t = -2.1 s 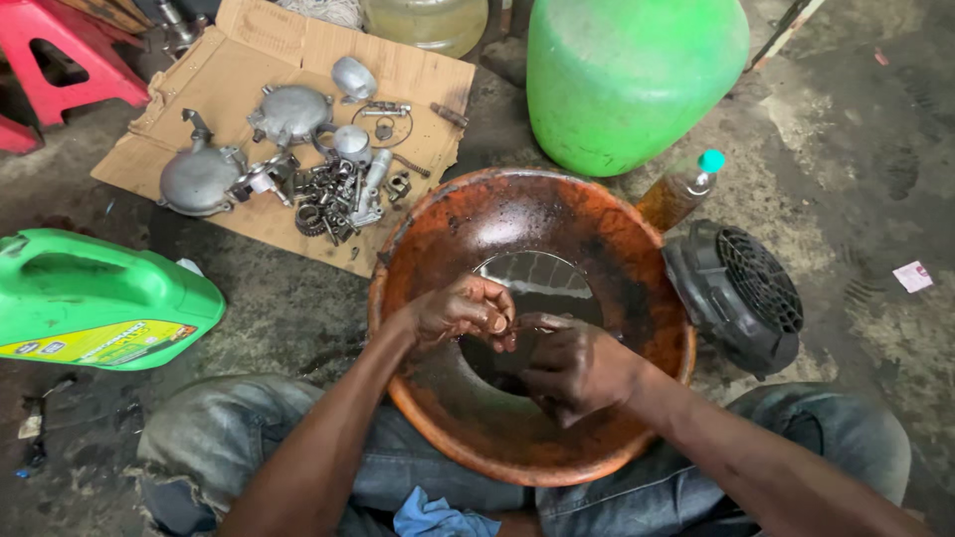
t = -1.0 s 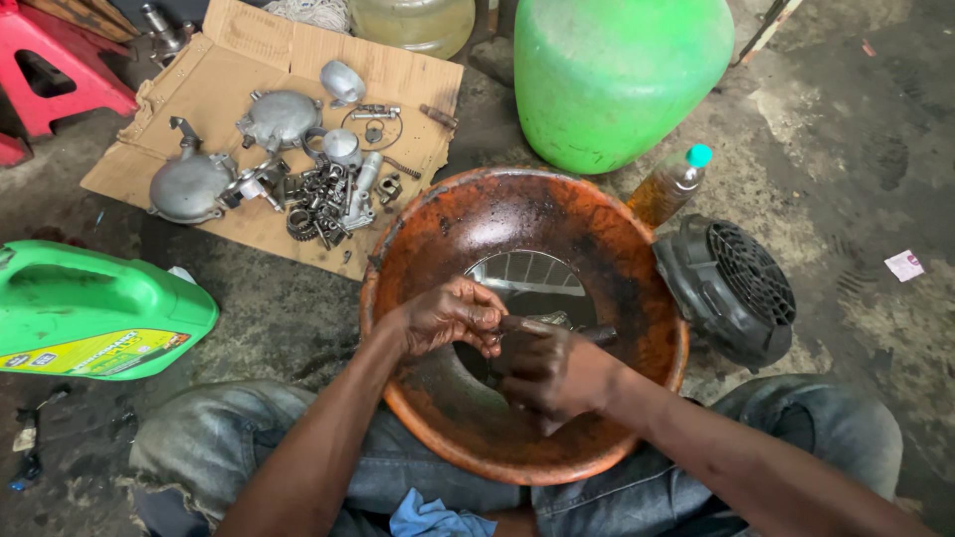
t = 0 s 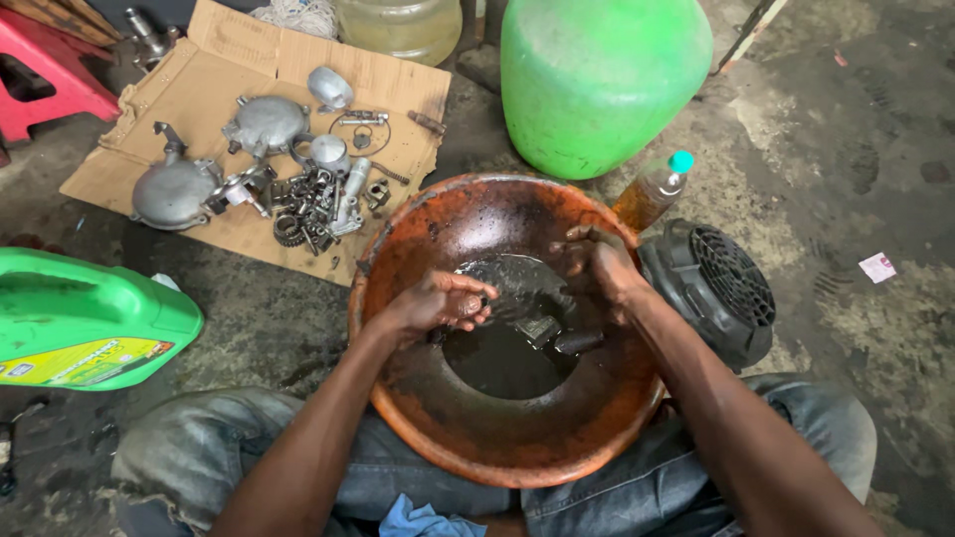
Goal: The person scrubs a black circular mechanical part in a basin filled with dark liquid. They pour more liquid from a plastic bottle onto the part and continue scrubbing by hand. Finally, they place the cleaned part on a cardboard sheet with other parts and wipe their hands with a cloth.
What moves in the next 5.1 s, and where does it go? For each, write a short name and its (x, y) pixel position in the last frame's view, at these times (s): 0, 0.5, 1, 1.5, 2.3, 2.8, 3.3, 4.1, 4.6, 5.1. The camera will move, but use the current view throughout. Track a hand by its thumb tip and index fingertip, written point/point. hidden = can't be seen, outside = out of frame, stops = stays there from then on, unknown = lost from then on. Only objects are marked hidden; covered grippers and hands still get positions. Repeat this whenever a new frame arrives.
small metal bushing: (485, 300) (474, 282) (477, 280) (482, 280) (474, 279) (472, 279) (471, 276) hidden hidden hidden
clear plastic bottle with teal cap: (651, 194) (651, 194) (671, 159) (592, 210) (593, 212) (591, 210) (659, 180) (652, 179) stops
left hand: (481, 300)/(494, 297) (466, 277)/(480, 271) (473, 286)/(480, 271) (477, 279)/(480, 275) (458, 266)/(483, 274) (458, 270)/(477, 270) (465, 273)/(473, 251) (484, 258)/(486, 255) (391, 191)/(393, 187) (326, 179)/(330, 184)
right hand: (571, 249)/(569, 237) (697, 180)/(678, 184) (661, 179)/(647, 170) (608, 244)/(613, 185) (628, 248)/(628, 186) (616, 236)/(601, 193) (684, 168)/(662, 167) (670, 180)/(641, 178) (570, 277)/(559, 262) (620, 254)/(635, 246)

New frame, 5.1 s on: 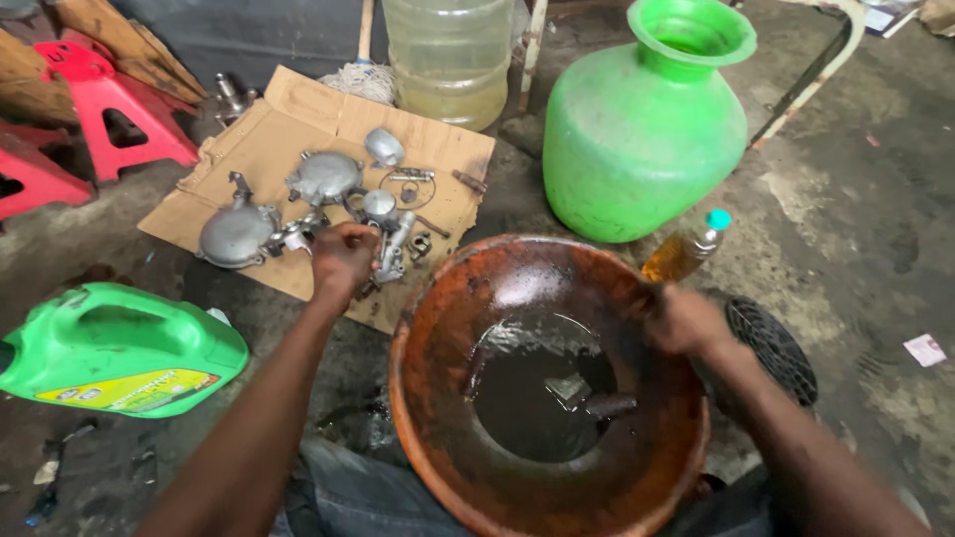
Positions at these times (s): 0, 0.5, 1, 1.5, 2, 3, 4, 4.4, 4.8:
black round fan cover: (761, 355) (761, 355) (766, 385) (763, 360) (493, 347) (523, 383) (536, 381) (541, 392) (555, 391)
left hand: (372, 236)/(374, 240) (470, 319)/(477, 311) (471, 334)/(479, 328) (532, 342)/(539, 322) (448, 305)/(468, 303) (482, 269)/(531, 289) (521, 284)/(564, 321) (512, 297)/(553, 320) (528, 300)/(565, 337)
right hand: (648, 320)/(663, 312) (697, 318)/(717, 310) (688, 336)/(722, 315) (672, 257)/(674, 245) (560, 267)/(579, 271) (565, 346)/(544, 305) (576, 307)/(555, 270) (578, 312)/(571, 282) (589, 310)/(575, 273)

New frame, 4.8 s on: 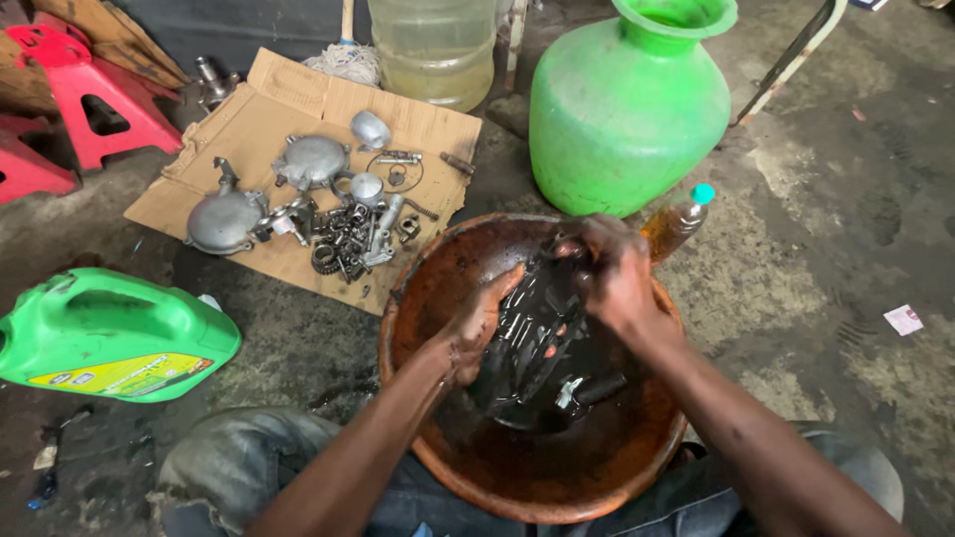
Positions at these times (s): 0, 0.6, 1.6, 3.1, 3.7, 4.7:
black round fan cover: (531, 340) (511, 330) (512, 332) (518, 334) (506, 339) (520, 351)
left hand: (518, 273)/(555, 308) (477, 251)/(530, 283) (480, 251)/(530, 282) (494, 245)/(538, 277) (436, 257)/(467, 260) (513, 285)/(531, 273)
right hand: (577, 281)/(563, 245) (544, 310)/(542, 275) (561, 308)/(537, 270) (572, 283)/(542, 258) (586, 354)/(576, 330) (569, 308)/(551, 272)

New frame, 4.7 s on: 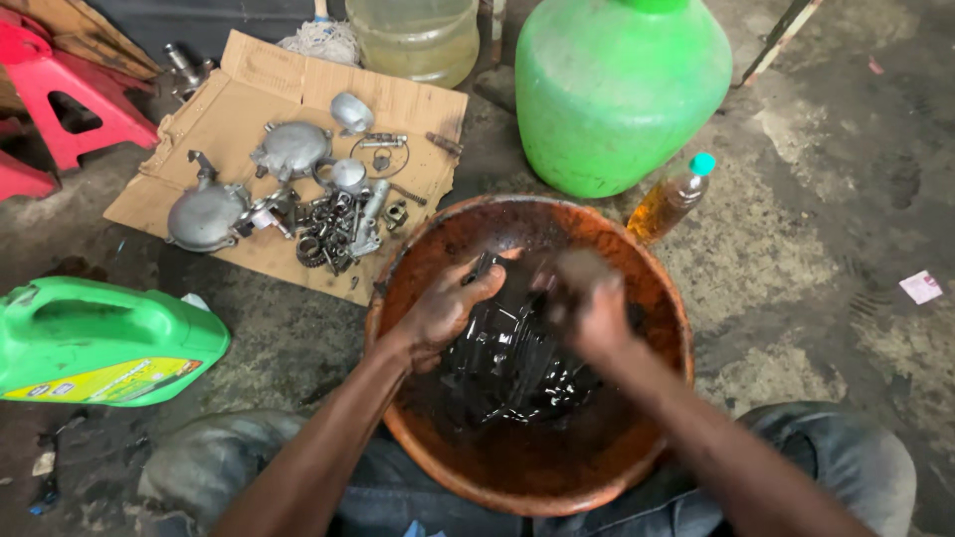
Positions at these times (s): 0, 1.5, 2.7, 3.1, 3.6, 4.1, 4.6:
black round fan cover: (510, 343) (502, 344) (522, 336) (513, 360) (544, 354) (541, 349) (517, 354)
left hand: (500, 273)/(520, 259) (478, 319)/(444, 272) (518, 334)/(512, 261) (527, 342)/(535, 286) (531, 354)/(534, 301) (523, 356)/(517, 304) (530, 337)/(540, 289)
right hand: (561, 295)/(541, 257) (585, 280)/(568, 256) (592, 313)/(612, 301) (537, 323)/(505, 295) (586, 287)/(551, 266) (580, 286)/(549, 263) (572, 318)/(537, 290)

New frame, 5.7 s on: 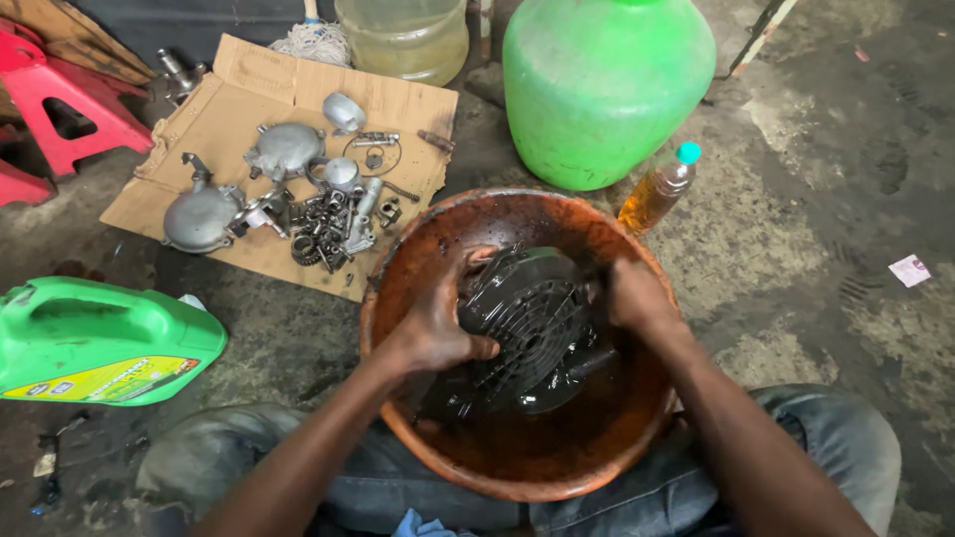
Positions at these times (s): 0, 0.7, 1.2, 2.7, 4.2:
black round fan cover: (522, 328) (543, 342) (542, 339) (526, 317) (534, 320)
left hand: (503, 351)/(491, 247) (544, 336)/(518, 254) (556, 320)/(533, 243) (488, 332)/(465, 249) (552, 309)/(498, 206)
right hand: (600, 297)/(613, 284) (593, 279)/(570, 246) (581, 289)/(555, 256) (597, 276)/(585, 236) (562, 243)/(576, 249)

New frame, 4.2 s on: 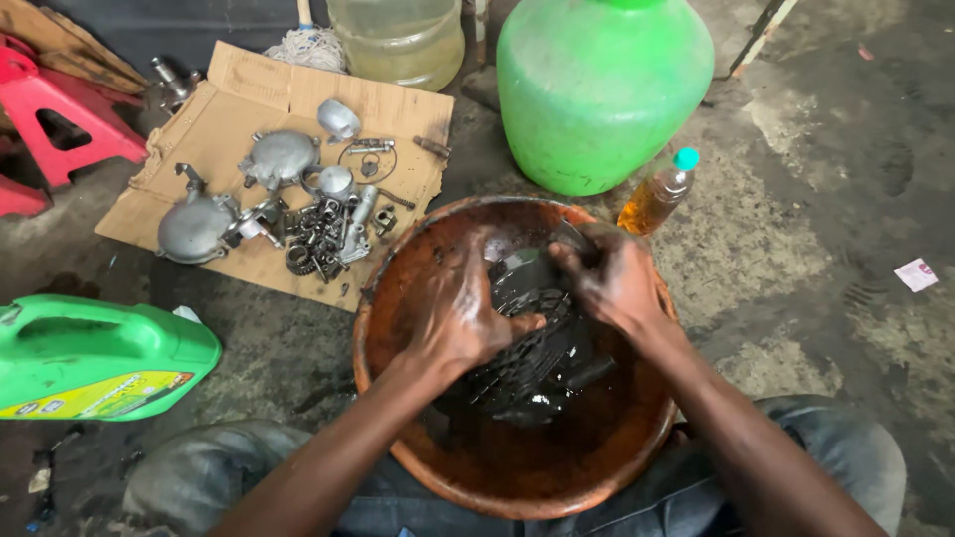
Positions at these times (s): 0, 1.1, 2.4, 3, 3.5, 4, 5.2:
black round fan cover: (525, 336) (464, 312) (524, 351) (531, 345) (528, 346) (531, 359) (502, 321)
small flat metal brush head: (575, 239) hidden (544, 246) (581, 236) (564, 251) hidden hidden
left hand: (544, 323)/(486, 219) (446, 370)/(380, 268) (536, 331)/(527, 262) (544, 345)/(532, 270) (545, 338)/(534, 279) (540, 350)/(521, 307) (508, 334)/(477, 247)
right hand: (554, 255)/(569, 260) (577, 349)/(581, 322) (543, 254)/(550, 241) (560, 257)/(558, 245) (556, 262)/(558, 246) (555, 272)/(555, 262) (582, 334)/(592, 323)

